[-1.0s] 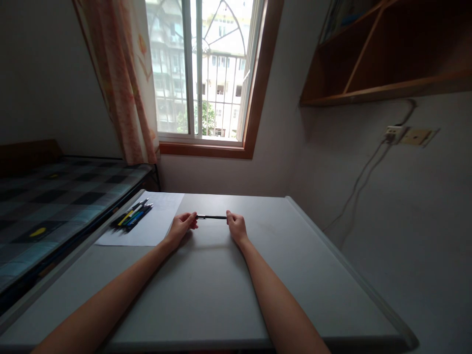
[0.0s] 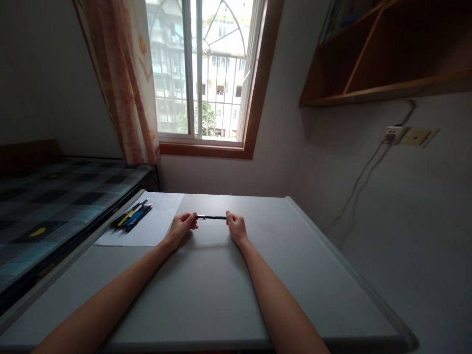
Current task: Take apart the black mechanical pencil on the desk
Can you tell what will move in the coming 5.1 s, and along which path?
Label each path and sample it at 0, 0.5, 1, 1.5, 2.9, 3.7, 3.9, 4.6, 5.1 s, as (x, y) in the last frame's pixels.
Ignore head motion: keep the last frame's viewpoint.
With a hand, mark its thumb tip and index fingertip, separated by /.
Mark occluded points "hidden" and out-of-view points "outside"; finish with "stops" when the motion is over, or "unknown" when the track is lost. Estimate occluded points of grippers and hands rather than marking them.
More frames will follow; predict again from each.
left hand: (196, 215)/(196, 220) (196, 215)/(196, 220) (196, 215)/(196, 220) (198, 217)/(199, 214) (200, 220)/(200, 216) (201, 219)/(204, 217) (202, 219)/(204, 216) (193, 213)/(194, 211) (193, 213)/(195, 211)
right hand: (228, 211)/(229, 225) (228, 211)/(229, 224) (229, 211)/(228, 224) (228, 211)/(227, 221) (227, 212)/(226, 208) (218, 218)/(215, 216) (212, 224)/(209, 222) (225, 213)/(222, 211) (226, 213)/(224, 210)

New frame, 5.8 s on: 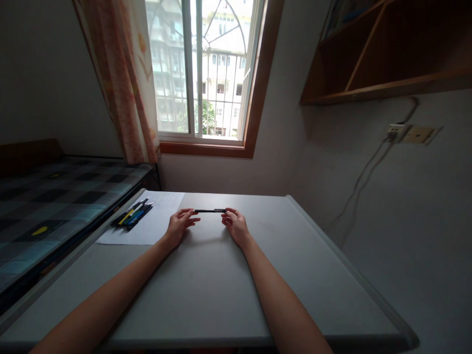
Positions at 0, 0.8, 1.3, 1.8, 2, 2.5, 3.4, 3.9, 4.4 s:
black mechanical pencil: (209, 210) (211, 211) (211, 212) (209, 214) (209, 215) (209, 213) (200, 214) (198, 211) (207, 219)
left hand: (193, 211)/(193, 211) (194, 213)/(193, 212) (193, 212)/(192, 214) (192, 211)/(192, 216) (192, 211)/(192, 215) (193, 213)/(194, 210) (198, 215)/(200, 211) (199, 216)/(202, 212) (205, 226)/(208, 218)
right hand: (227, 211)/(227, 210) (229, 210)/(228, 209) (229, 209)/(229, 211) (228, 209)/(228, 216) (228, 209)/(227, 218) (227, 209)/(225, 218) (210, 226)/(213, 231) (210, 224)/(210, 228) (218, 215)/(217, 216)

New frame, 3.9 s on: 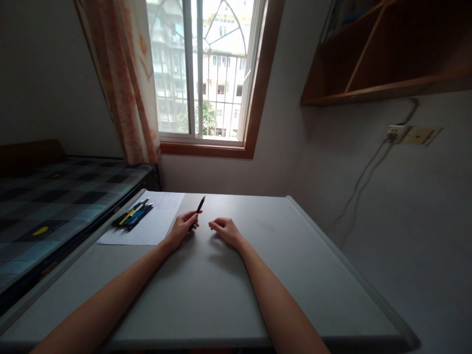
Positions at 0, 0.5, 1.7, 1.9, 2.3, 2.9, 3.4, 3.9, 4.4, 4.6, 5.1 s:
black mechanical pencil: (198, 211) (207, 220) (211, 213) stops
left hand: (199, 216)/(202, 213) (205, 227)/(208, 219) (195, 215)/(195, 209) stops
right hand: (210, 224)/(210, 228) (218, 216)/(217, 216) (223, 214)/(224, 213) (224, 213)/(224, 213) (224, 213)/(224, 213) (224, 212)/(224, 213) (224, 212)/(225, 213) (224, 212)/(224, 213) (224, 212)/(225, 213) stops

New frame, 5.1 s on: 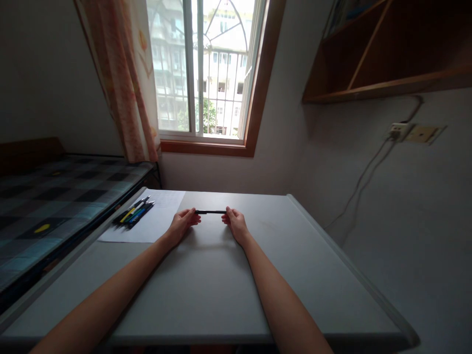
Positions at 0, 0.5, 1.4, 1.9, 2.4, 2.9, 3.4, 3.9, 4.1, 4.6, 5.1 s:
left hand: (195, 210)/(197, 214) (194, 210)/(195, 220) (196, 211)/(197, 222) (196, 211)/(196, 222) (197, 211)/(199, 220) (200, 213)/(201, 217) (197, 211)/(198, 222) (196, 210)/(193, 223) (196, 211)/(191, 224) (197, 210)/(199, 218) (198, 213)/(200, 215)

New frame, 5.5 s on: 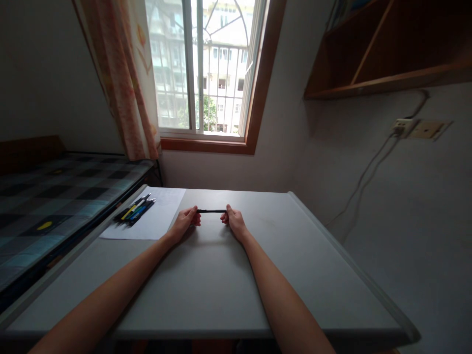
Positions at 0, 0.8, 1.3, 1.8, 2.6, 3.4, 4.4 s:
left hand: (197, 208)/(200, 216) (198, 209)/(200, 218) (198, 208)/(201, 216) (197, 209)/(201, 216) (198, 209)/(201, 216) (200, 211)/(202, 206) (200, 214)/(201, 207)

